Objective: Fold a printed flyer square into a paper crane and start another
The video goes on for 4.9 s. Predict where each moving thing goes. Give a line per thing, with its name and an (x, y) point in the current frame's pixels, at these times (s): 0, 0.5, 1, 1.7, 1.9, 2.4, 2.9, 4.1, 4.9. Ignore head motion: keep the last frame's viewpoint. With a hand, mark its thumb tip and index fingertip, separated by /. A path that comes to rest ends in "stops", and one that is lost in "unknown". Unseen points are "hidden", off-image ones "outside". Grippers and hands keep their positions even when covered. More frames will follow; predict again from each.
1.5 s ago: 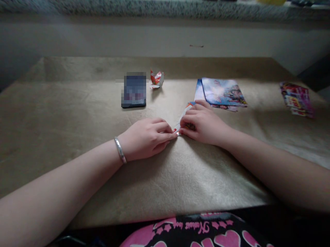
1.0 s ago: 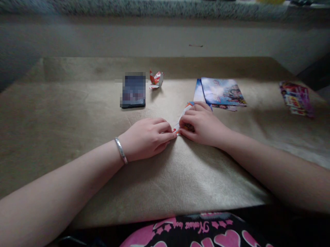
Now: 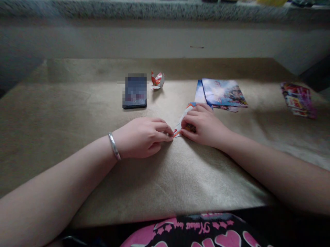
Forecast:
left hand: (161, 142)/(175, 142) (166, 141)/(173, 139) (164, 140)/(174, 137) (165, 140)/(175, 135) (165, 140)/(174, 136) (166, 140)/(178, 132) (166, 139)/(179, 133) (163, 140)/(169, 141) (165, 141)/(175, 135)
right hand: (181, 132)/(185, 130) (182, 128)/(184, 127) (186, 131)/(180, 130) (188, 131)/(180, 131) (188, 130)/(180, 131) (189, 126)/(187, 128) (187, 131)/(179, 132) (187, 136)/(174, 136) (199, 128)/(184, 130)

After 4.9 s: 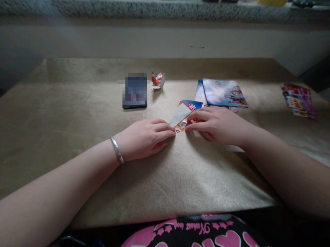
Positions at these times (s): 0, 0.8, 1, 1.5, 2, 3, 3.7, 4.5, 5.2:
left hand: (166, 142)/(176, 136) (164, 140)/(176, 137) (164, 139)/(173, 140) (160, 141)/(165, 144) (166, 139)/(171, 138) (158, 139)/(159, 146) (166, 141)/(175, 137) (159, 143)/(162, 148) (162, 133)/(171, 134)
right hand: (200, 129)/(185, 130) (213, 124)/(197, 128) (216, 123)/(202, 128) (222, 122)/(206, 127) (221, 121)/(208, 127) (216, 120)/(210, 123) (190, 137)/(176, 134) (218, 123)/(215, 129) (197, 127)/(192, 119)

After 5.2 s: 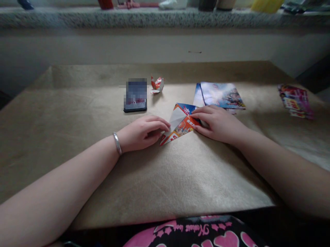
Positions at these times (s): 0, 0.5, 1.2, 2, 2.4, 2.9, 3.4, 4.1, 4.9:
folded blue and orange flyer square: (181, 122) (176, 127) (176, 130) (178, 130) (180, 123) (181, 115) (182, 118) (182, 125) (178, 123)
left hand: (161, 133)/(169, 134) (164, 138)/(175, 129) (165, 135)/(175, 122) (165, 135)/(175, 119) (164, 129)/(170, 128) (162, 121)/(160, 116) (159, 119)/(163, 117) (168, 137)/(176, 133) (176, 142)/(185, 132)
right hand: (194, 127)/(190, 120) (196, 124)/(187, 122) (192, 133)/(184, 133) (198, 134)/(188, 135) (203, 130)/(194, 132) (197, 122)/(206, 126) (206, 120)/(210, 123) (203, 128)/(200, 131) (194, 129)/(190, 130)

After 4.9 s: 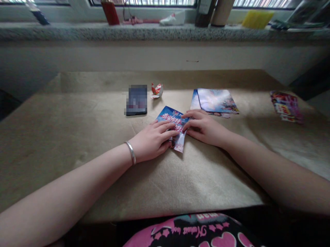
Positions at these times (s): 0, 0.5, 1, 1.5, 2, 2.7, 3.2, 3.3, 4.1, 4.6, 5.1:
left hand: (170, 142)/(179, 134) (181, 144)/(183, 132) (179, 141)/(184, 131) (177, 142)/(183, 135) (178, 142)/(183, 134) (178, 142)/(182, 131) (179, 145)/(182, 131) (181, 148)/(183, 130) (181, 147)/(181, 124) (181, 149)/(181, 114) (178, 142)/(184, 115)
right hand: (186, 131)/(184, 132) (189, 125)/(189, 122) (193, 118)/(191, 119) (193, 117)/(191, 118) (191, 119)/(191, 118) (190, 120)/(193, 113) (185, 124)/(187, 113) (185, 125)/(186, 112) (187, 124)/(190, 110) (186, 126)/(189, 124) (186, 126)/(186, 123)

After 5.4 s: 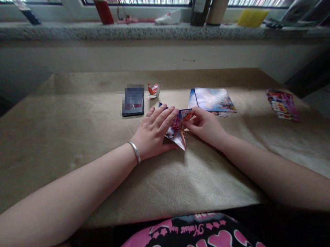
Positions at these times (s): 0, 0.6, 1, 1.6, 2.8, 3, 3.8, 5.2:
folded blue and orange flyer square: (176, 126) (173, 124) (174, 124) (173, 119) (178, 116) (179, 115) (177, 117) (176, 121)
left hand: (178, 145)/(177, 112) (171, 130)/(173, 107) (170, 126)/(170, 123) (175, 131)/(176, 123) (170, 126)/(170, 124) (170, 127)/(170, 126) (170, 128)/(170, 127) (174, 129)/(173, 130)
right hand: (183, 124)/(186, 122) (182, 126)/(177, 129) (183, 127)/(177, 127) (185, 125)/(183, 126) (188, 126)/(188, 125) (188, 126)/(186, 126) (183, 130)/(183, 128) (179, 128)/(179, 130)

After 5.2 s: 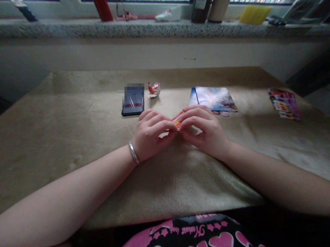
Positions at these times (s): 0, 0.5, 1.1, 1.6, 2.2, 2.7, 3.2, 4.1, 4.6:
folded blue and orange flyer square: (178, 122) (177, 124) (178, 125) (177, 117) (175, 113) (177, 118) (180, 121) (175, 124) (173, 126)
left hand: (176, 131)/(175, 131) (175, 132)/(172, 136) (175, 132)/(171, 135) (172, 127)/(168, 123) (167, 128)/(171, 128) (166, 131)/(172, 132) (164, 134)/(178, 126) (175, 140)/(171, 138) (173, 145)/(178, 139)
right hand: (182, 130)/(181, 132) (183, 130)/(183, 132) (188, 128)/(186, 129) (191, 123)/(190, 124) (189, 126)/(188, 127) (184, 129)/(183, 121) (195, 120)/(192, 117) (192, 131)/(192, 132) (188, 129)/(186, 129)

